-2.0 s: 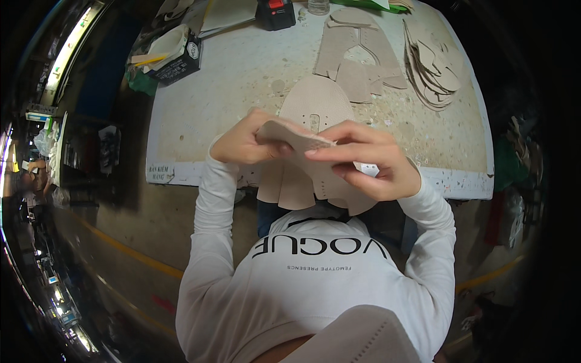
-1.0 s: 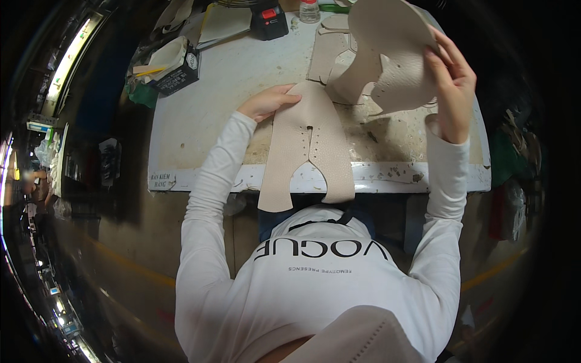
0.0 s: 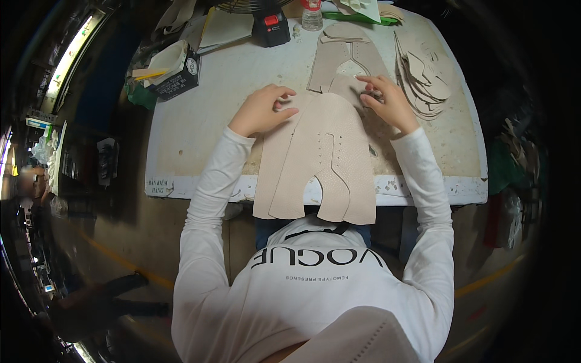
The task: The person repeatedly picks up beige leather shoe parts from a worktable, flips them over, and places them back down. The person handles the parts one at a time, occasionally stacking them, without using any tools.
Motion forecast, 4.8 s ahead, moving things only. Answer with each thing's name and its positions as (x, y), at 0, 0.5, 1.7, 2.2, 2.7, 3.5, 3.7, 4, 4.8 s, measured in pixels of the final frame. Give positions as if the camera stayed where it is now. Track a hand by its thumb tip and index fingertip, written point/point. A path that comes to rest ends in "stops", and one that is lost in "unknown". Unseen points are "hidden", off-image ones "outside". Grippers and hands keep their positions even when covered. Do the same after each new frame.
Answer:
perforated leather heel pieces: hidden (349, 87) (329, 119) (316, 93) (309, 88) (327, 99) (326, 99) (367, 95) (397, 126)
beige leather tongue piece: hidden hidden hidden hidden (315, 131) (315, 131) (315, 131) (317, 116) (316, 97)
beige leather tongue piece: (345, 87) (349, 85) hidden hidden hidden hidden hidden (310, 111) (310, 111)
left hand: (294, 114)/(292, 96) (312, 119)/(302, 109) (324, 138)/(314, 104) (310, 91)/(311, 86) (295, 87)/(302, 85) (321, 111)/(326, 98) (320, 110)/(323, 95) (318, 128)/(322, 106) (308, 103)/(311, 94)
right hand: (364, 98)/(360, 78) (353, 95)/(362, 83) (482, 345)/outside (356, 83)/(347, 55) (358, 83)/(356, 73) (344, 92)/(337, 85) (341, 98)/(339, 91) (377, 92)/(377, 84) (399, 119)/(401, 109)

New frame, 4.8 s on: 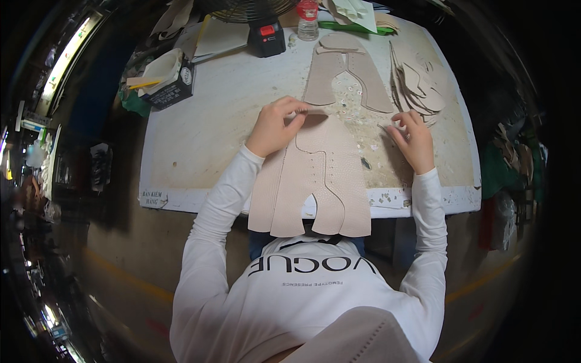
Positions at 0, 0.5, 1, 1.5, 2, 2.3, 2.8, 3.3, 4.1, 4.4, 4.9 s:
beige leather tongue piece: (311, 112) (280, 99) (279, 100) (283, 99) (274, 92) (292, 99) (313, 119) (404, 137) (403, 141) hidden hidden
beige leather tongue piece: (311, 136) (311, 136) (311, 136) (311, 136) (296, 126) (310, 112) (315, 119) (405, 134) (405, 139) stops
left hand: (303, 116)/(306, 107) (268, 94)/(274, 92) (270, 97)/(273, 95) (275, 97)/(278, 87) (265, 89)/(268, 82) (287, 102)/(297, 98) (311, 119)/(316, 110) (292, 101)/(299, 99) (314, 112)/(304, 104) (327, 120)/(324, 121) (305, 104)/(323, 119)
right hand: (393, 131)/(396, 121) (328, 136)/(316, 127) (335, 140)/(324, 123) (411, 165)/(414, 140) (321, 136)/(305, 126) (330, 112)/(324, 100) (328, 117)/(328, 107) (414, 123)/(412, 119) (404, 156)/(415, 128) (387, 136)/(390, 111) (337, 112)/(321, 124)

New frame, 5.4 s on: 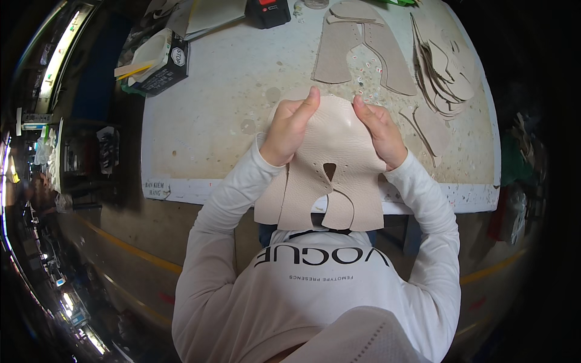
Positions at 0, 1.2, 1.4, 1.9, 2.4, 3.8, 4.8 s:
beige leather shoe upper: (330, 156) (318, 144) (314, 139) (314, 131) (315, 137) (321, 139) (318, 142)
left hand: (312, 89)/(335, 111) (304, 70)/(298, 83) (290, 63)/(282, 76) (284, 61)/(277, 72) (280, 58)/(274, 69) (323, 98)/(321, 92) (301, 214)/(308, 205)
right hand: (357, 96)/(335, 117) (300, 92)/(304, 95) (297, 104)/(308, 105) (321, 152)/(318, 141) (346, 217)/(346, 216) (314, 77)/(317, 85) (312, 68)/(317, 74)

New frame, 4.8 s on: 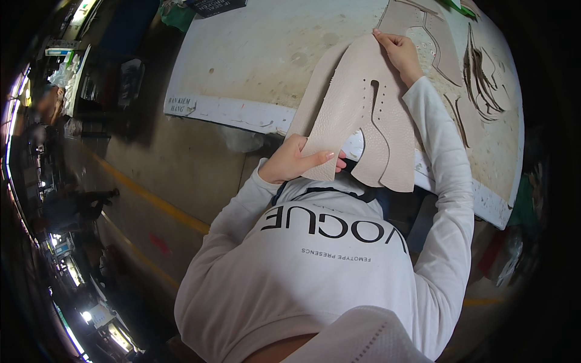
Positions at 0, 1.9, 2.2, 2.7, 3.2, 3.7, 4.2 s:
beige leather shoe upper: (317, 91) (392, 100) (386, 104) (389, 104) (386, 103) (371, 91) (359, 76)
beige leather shoe upper: (368, 91) (418, 169) stops
left hand: (333, 156)/(340, 152) (405, 43)/(408, 60) (388, 50)/(398, 67) (383, 49)/(396, 73) (386, 49)/(394, 67) (371, 27)/(359, 33) (338, 9)/(329, 16)
right hand: (372, 31)/(373, 40) (425, 58)/(410, 57) (417, 62)/(398, 62) (424, 62)/(401, 74) (416, 60)/(397, 72) (357, 41)/(363, 52) (359, 91)/(362, 89)

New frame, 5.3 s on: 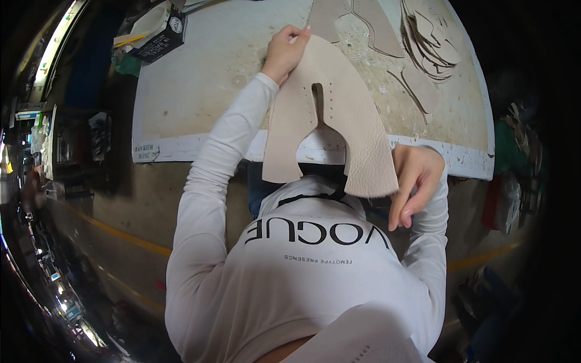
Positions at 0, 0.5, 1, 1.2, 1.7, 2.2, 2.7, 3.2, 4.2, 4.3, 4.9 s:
beige leather shoe upper: (325, 91) (323, 91) (330, 93) (335, 89) (330, 89) (330, 95) (324, 98) (340, 164) (290, 70) (290, 69) hidden
beige leather shoe upper: (362, 152) (362, 152) (362, 152) (362, 152) (362, 152) (362, 152) (291, 75) (350, 98) (329, 75) (329, 75) (319, 76)
left hand: (311, 31)/(305, 40) (321, 49)/(329, 42) (326, 74)/(325, 67) (326, 93)/(325, 83) (311, 152)/(316, 150) (288, 189)/(295, 185) (287, 144)/(286, 134) (299, 103)/(306, 100) (295, 105)/(282, 93) (296, 106)/(283, 95) (278, 116)/(265, 97)
right hand: (399, 212)/(390, 217) (323, 30)/(316, 28) (327, 34)/(329, 40) (331, 32)/(336, 39) (332, 31)/(337, 37) (326, 42)/(331, 46) (353, 67)/(339, 61) (346, 87)/(332, 80) (380, 103)/(378, 77) (378, 101)/(376, 73) (369, 100)/(368, 75)

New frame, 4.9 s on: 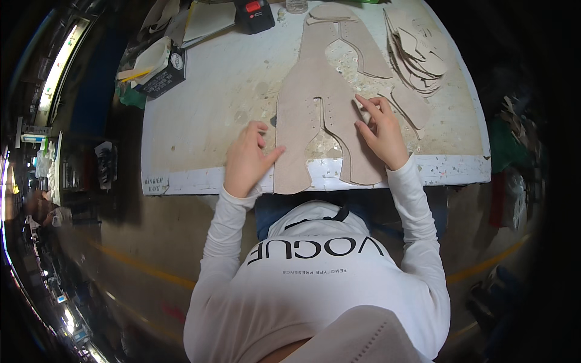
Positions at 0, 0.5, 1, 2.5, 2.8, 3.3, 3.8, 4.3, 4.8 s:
beige leather shoe upper: (313, 107) (319, 104) (316, 104) (327, 29) stops
perforated leather heel pieces: (395, 106) (397, 106) (313, 62) (331, 13) stops
beige leather tongue piece: (411, 106) (410, 103) (320, 53) (332, 5) stops
beige leather shoe upper: hidden hidden hidden hidden hidden hidden (409, 45) (416, 25) (434, 19)
left hand: (279, 148)/(265, 131) (301, 85)/(286, 69) (295, 60)/(306, 69) (304, 81)/(291, 62) (311, 85)/(300, 67) (303, 77)/(294, 57) (305, 81)/(309, 78) (305, 81)/(308, 78) (299, 74)/(301, 69)
right hand: (362, 124)/(360, 100) (405, 116)/(408, 101) (339, 77)/(333, 66) (345, 9)/(353, 3) (358, 49)/(365, 26) (361, 51)/(363, 30) (410, 63)/(414, 40) (430, 32)/(433, 22) unknown

